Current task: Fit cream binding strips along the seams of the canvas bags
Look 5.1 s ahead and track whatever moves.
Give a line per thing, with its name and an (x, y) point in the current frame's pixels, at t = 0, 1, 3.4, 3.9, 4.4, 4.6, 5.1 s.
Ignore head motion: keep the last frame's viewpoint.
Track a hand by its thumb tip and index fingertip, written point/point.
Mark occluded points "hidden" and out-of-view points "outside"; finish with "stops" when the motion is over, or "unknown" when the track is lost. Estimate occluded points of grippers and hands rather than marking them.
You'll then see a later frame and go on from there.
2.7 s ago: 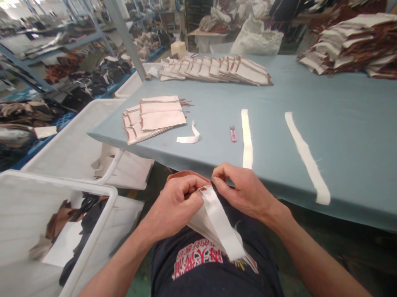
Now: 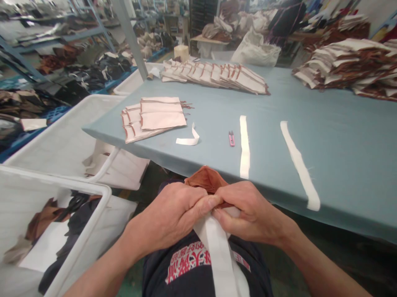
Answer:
cream canvas bag with brown lining: (210, 213) (224, 231) (54, 145) hidden hidden hidden hidden
cream canvas bag with brown lining: (163, 120) (163, 120) (163, 120) (159, 109) (144, 72) (142, 127) (182, 220)
left hand: (214, 197)/(200, 222) (231, 214)/(199, 220) (107, 115)/(104, 114) (145, 91)/(144, 94) (120, 51)/(119, 61) (120, 107)/(122, 110) (115, 217)/(136, 229)
right hand: (219, 208)/(224, 219) (227, 207)/(232, 222) unknown

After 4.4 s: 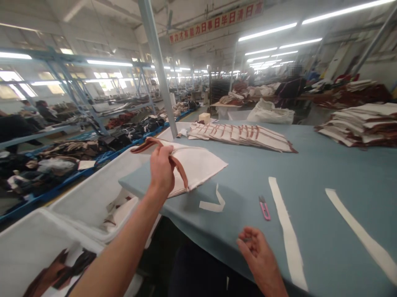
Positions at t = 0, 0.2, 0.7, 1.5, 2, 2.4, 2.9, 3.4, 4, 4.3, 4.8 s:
cream canvas bag with brown lining: (189, 163) (184, 225) outside outside outside outside outside outside outside outside outside
left hand: (173, 146)/(171, 152) (169, 202)/(167, 199) outside outside/(224, 293) outside outside outside outside outside outside outside
right hand: (238, 239)/(243, 232) (228, 252)/(248, 224) outside outside outside outside outside outside outside outside outside

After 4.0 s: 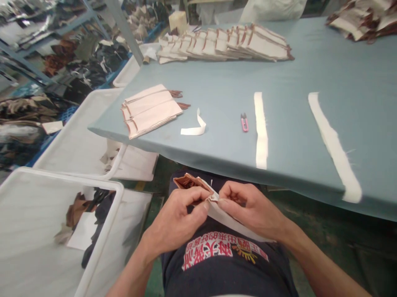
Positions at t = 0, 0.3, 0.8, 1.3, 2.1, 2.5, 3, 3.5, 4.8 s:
cream canvas bag with brown lining: (217, 210) (226, 207) (231, 216) (226, 233) (206, 209) (202, 198) (193, 193) (191, 198) (215, 223)
short cream binding strip: (199, 130) (199, 130) (199, 130) (199, 130) (199, 130) (199, 130) (193, 128) (230, 152) (226, 193)
left hand: (208, 202)/(215, 216) (217, 199)/(224, 217) (218, 201)/(227, 219) (217, 208)/(218, 233) (204, 196)/(206, 212) (194, 184)/(197, 198) (185, 179)/(187, 194) (191, 164)/(201, 171) (216, 195)/(208, 209)
right hand: (216, 201)/(225, 209) (228, 195)/(230, 199) (224, 197)/(238, 205) (211, 206)/(228, 211) (209, 203)/(209, 206) (210, 153)/(208, 153) (191, 130)/(197, 134) (237, 149)/(231, 170) (225, 186)/(221, 194)

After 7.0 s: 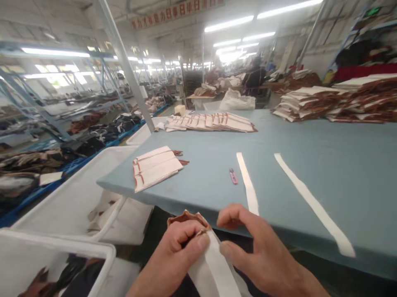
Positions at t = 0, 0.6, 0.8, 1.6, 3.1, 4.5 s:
cream canvas bag with brown lining: (205, 260) (223, 260) (232, 268) (245, 276) (244, 286) (225, 294)
short cream binding strip: (218, 266) (233, 276) (233, 275) (239, 280) outside hidden
left hand: (209, 234)/(198, 257) (236, 240)/(205, 259) (228, 238)/(207, 263) (216, 241)/(224, 249) (237, 262)/(216, 280) (233, 245)/(219, 259)
right hand: (221, 241)/(219, 230) (220, 245)/(238, 241) (227, 237)/(240, 248) (246, 245)/(246, 249) (237, 258)/(241, 271) (239, 244)/(244, 259)

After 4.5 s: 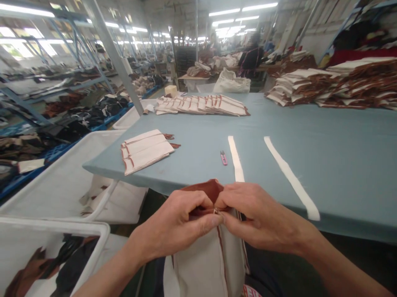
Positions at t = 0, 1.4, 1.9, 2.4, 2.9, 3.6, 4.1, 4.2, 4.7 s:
cream canvas bag with brown lining: (208, 252) (201, 263) (202, 266) (201, 259) (210, 251) (207, 253) (202, 247) (212, 248) (223, 257)
left hand: (217, 213)/(204, 225) (194, 228)/(191, 228) (191, 224)/(193, 234) (199, 230)/(198, 234) (212, 225)/(195, 237) (206, 246)/(184, 243) (169, 218)/(168, 230) (170, 216)/(175, 225) (215, 230)/(213, 238)
right hand: (223, 212)/(227, 223) (211, 225)/(221, 230) (210, 229)/(218, 233) (210, 233)/(216, 238) (218, 226)/(225, 235) (229, 216)/(237, 222) (228, 230)/(241, 233) (227, 234)/(238, 240) (220, 219)/(226, 229)

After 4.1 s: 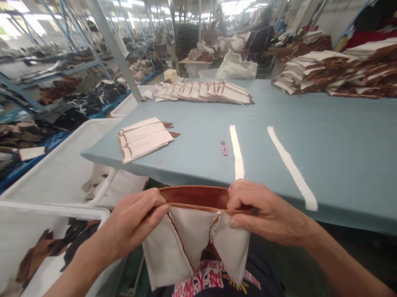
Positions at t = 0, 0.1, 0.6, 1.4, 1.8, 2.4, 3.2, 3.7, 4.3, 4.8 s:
cream canvas bag with brown lining: (197, 235) (207, 236) (217, 245) (216, 251) (213, 250) (213, 243) (217, 236) (218, 218) (211, 231) (202, 233)
left hand: (164, 206)/(163, 218) (165, 205)/(170, 213) (210, 219)/(208, 226) (207, 217)/(206, 227) (195, 211)/(197, 218) (198, 212)/(199, 219) (214, 206)/(200, 218) (189, 202)/(182, 218) (206, 213)/(204, 219) (204, 212)/(203, 224)
right hand: (224, 219)/(237, 223) (222, 224)/(233, 230) (216, 208)/(222, 218) (216, 210)/(220, 219) (214, 208)/(214, 214) (210, 215)/(219, 219) (215, 206)/(219, 216) (234, 192)/(241, 199) (216, 207)/(219, 213) (209, 218)/(217, 210)

